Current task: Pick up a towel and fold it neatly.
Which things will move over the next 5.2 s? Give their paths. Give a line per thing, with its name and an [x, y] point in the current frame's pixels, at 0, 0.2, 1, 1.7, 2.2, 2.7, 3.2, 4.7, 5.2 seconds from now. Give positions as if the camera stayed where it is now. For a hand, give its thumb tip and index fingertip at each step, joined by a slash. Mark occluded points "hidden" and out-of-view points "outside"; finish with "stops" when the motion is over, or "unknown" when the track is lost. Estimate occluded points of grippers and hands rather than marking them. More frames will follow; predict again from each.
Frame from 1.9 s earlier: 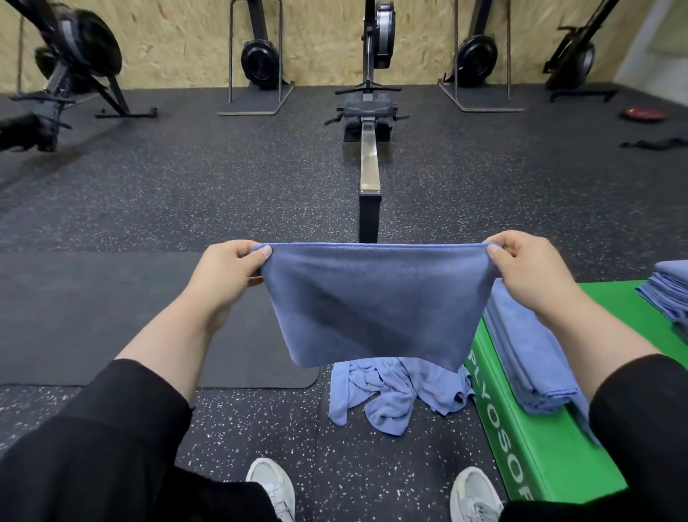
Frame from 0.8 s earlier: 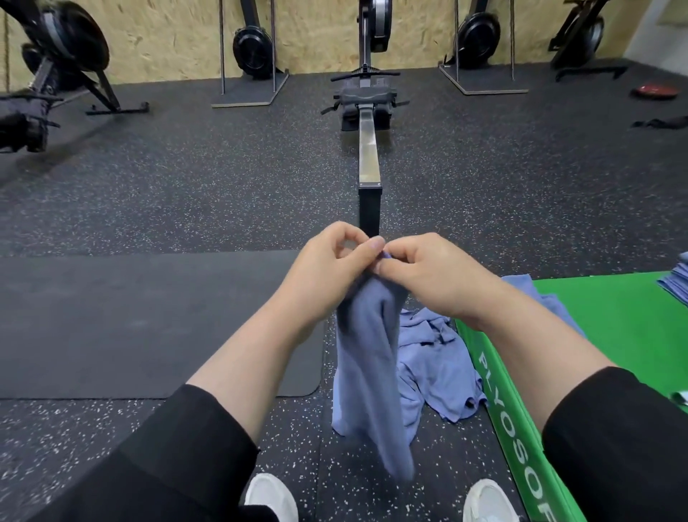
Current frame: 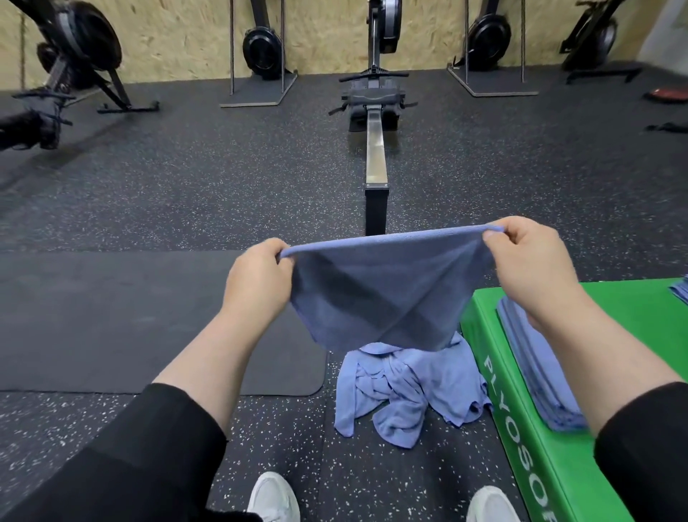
blue microfiber towel: [387, 288] [383, 290] [396, 297] [396, 314] [395, 303] [400, 319] [389, 293] [395, 320] [370, 318]
left hand: [282, 254]/[288, 262] [280, 250]/[286, 258] [315, 251]/[310, 255] [397, 266]/[403, 274] [362, 265]/[375, 254] [367, 306]/[360, 313] [347, 264]/[334, 270] [376, 281]/[354, 302] [347, 280]/[370, 286]
right hand: [493, 233]/[484, 246] [498, 240]/[486, 251] [476, 256]/[483, 257] [398, 274]/[389, 287] [422, 265]/[402, 259] [424, 267]/[404, 266] [437, 251]/[421, 250] [395, 267]/[390, 265] [379, 281]/[375, 286]

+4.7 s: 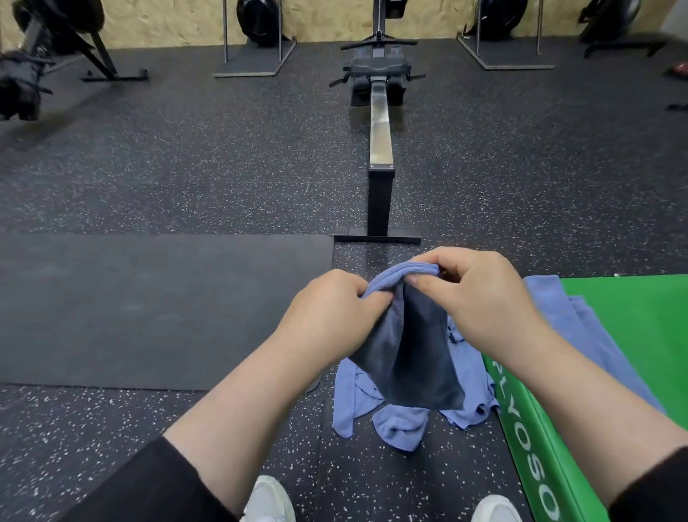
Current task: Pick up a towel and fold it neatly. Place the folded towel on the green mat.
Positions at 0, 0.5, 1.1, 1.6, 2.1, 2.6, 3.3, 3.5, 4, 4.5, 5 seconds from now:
blue microfiber towel: [409, 339] [379, 335] [381, 330] [377, 311] [342, 282] [348, 247] [340, 241] [354, 237] [375, 285] [479, 294] [656, 337]
left hand: [385, 290]/[359, 316] [351, 288]/[378, 294] [391, 280]/[383, 276] [370, 239]/[374, 225] [329, 205]/[328, 188] [340, 195]/[343, 171] [311, 174]/[321, 171] [327, 153]/[341, 151] [321, 155]/[324, 162] [386, 190]/[382, 197] [574, 246]/[578, 243]
right hand: [410, 274]/[403, 272] [390, 291]/[384, 296] [401, 280]/[393, 262] [375, 293]/[375, 287] [369, 330]/[370, 316] [357, 306]/[376, 264] [372, 295]/[382, 300] [361, 303]/[387, 251] [382, 342]/[379, 327] [597, 356]/[576, 331] outside

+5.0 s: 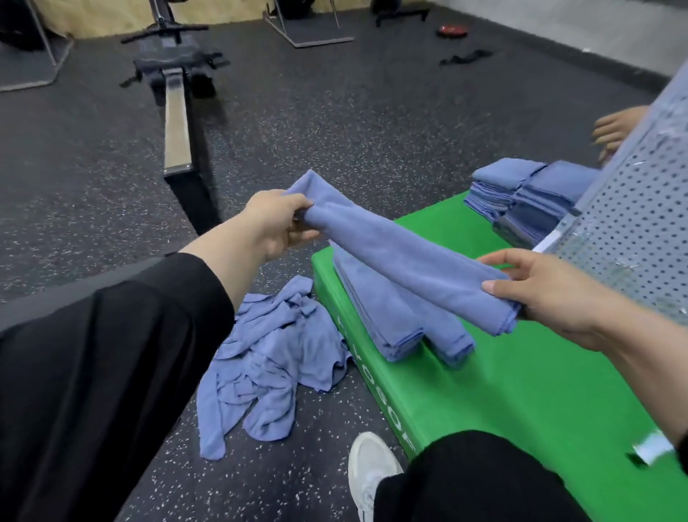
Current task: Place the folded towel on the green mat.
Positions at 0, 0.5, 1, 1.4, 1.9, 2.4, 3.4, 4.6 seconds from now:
blue microfiber towel: [406, 258] [426, 284] [413, 294] [392, 263] stops
left hand: [309, 206]/[309, 203] [388, 208]/[367, 210] [391, 290]/[389, 283] [342, 285]/[341, 276] [178, 345]/[173, 348] [193, 369]/[193, 368] [217, 348]/[219, 349] [196, 329]/[200, 327]
right hand: [483, 286]/[474, 271] [475, 321]/[474, 305] [447, 320]/[446, 307] [366, 281]/[363, 268] [236, 307]/[240, 298] [269, 342]/[266, 335] [274, 317]/[272, 314] [236, 277]/[239, 283]

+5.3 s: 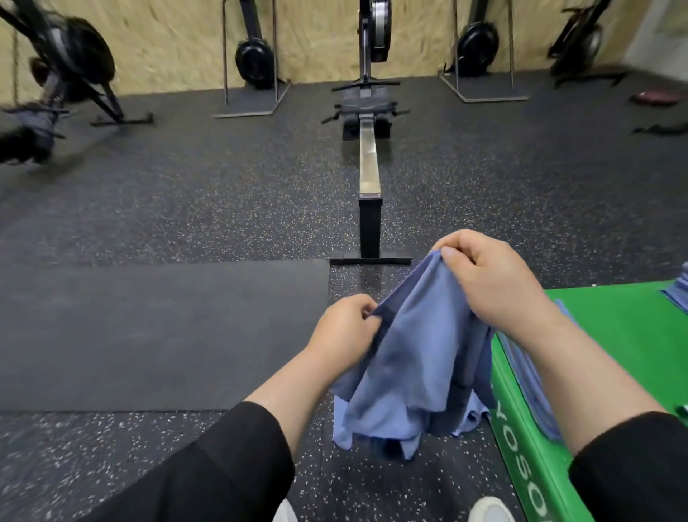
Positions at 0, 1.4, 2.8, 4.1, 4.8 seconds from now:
blue microfiber towel: [421, 361] [405, 314] [380, 313] [377, 323] [378, 310]
left hand: [377, 316]/[374, 326] [346, 260]/[353, 280] [326, 250]/[325, 270] [340, 258]/[339, 248] [371, 269]/[377, 246]
right hand: [446, 251]/[429, 258] [412, 271]/[419, 272] [426, 272]/[410, 276] [393, 267]/[406, 294] [392, 294]/[377, 297]

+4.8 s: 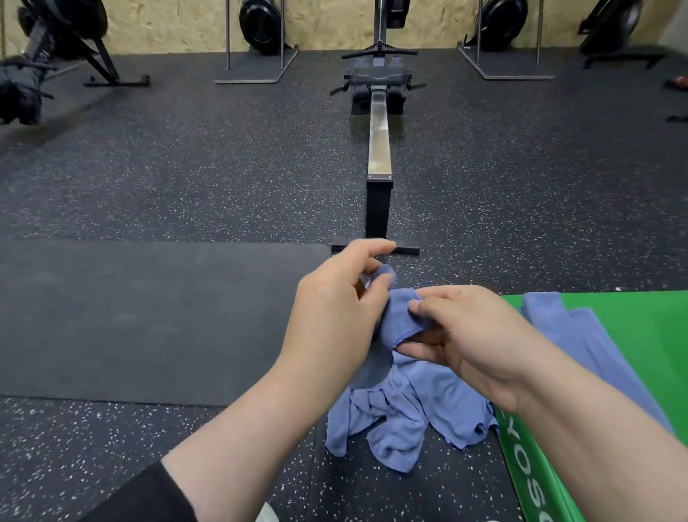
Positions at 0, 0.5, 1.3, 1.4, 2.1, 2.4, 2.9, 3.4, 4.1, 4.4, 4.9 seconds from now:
blue microfiber towel: [389, 328] [382, 367] [363, 379] [375, 372] [387, 358] [399, 351] [394, 326] [389, 369] [389, 398] [382, 377] [374, 370]
left hand: [385, 278]/[395, 248] [358, 271]/[377, 256] [393, 346]/[368, 328] [384, 344]/[363, 328] [362, 315]/[324, 337] [315, 318]/[324, 330] [261, 284]/[278, 279] [246, 303]/[259, 293] [267, 316]/[266, 323] [248, 286]/[252, 292] [252, 269]/[271, 273]
right hand: [409, 308]/[389, 312] [413, 296]/[399, 304] [425, 311]/[418, 314] [433, 302]/[430, 305] [477, 290]/[458, 290] [484, 282]/[461, 279] [491, 282]/[501, 282] [487, 318]/[507, 319] [495, 351]/[530, 354] [513, 313]/[502, 308] [510, 311]/[511, 323]

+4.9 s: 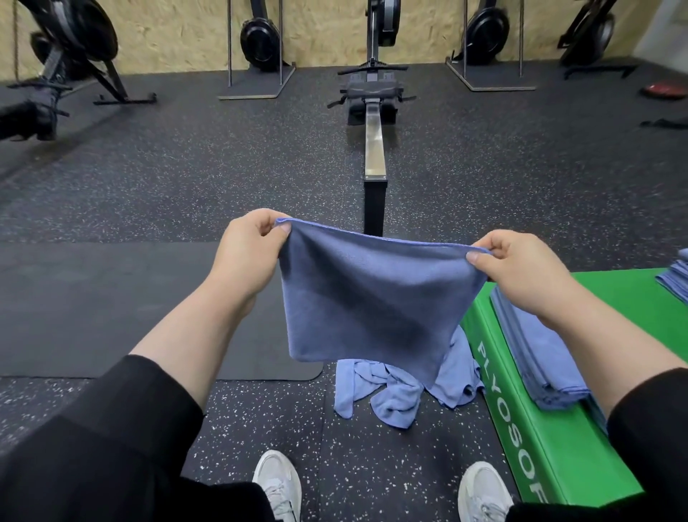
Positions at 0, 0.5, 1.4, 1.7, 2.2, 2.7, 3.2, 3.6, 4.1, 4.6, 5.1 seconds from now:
blue microfiber towel: [374, 299] [351, 321] [381, 280] [378, 280] [367, 265] [380, 270] [387, 289] [391, 293] [397, 279] [397, 301] [383, 271]
left hand: [286, 227]/[299, 230] [393, 254]/[391, 251] [347, 284]/[335, 289] [298, 259]/[291, 273] [272, 222]/[279, 232] [296, 233]/[294, 242] [372, 234]/[375, 240] [394, 243]/[391, 251] [369, 252]/[384, 249] [371, 288]/[365, 291] [349, 253]/[332, 258]
right hand: [471, 256]/[472, 264] [377, 279]/[379, 272] [424, 212]/[418, 225] [449, 218]/[444, 236] [455, 211]/[450, 226] [450, 219]/[449, 241] [404, 237]/[410, 263] [400, 242]/[388, 260] [414, 248]/[396, 252] [419, 251]/[401, 255] [426, 242]/[414, 249]

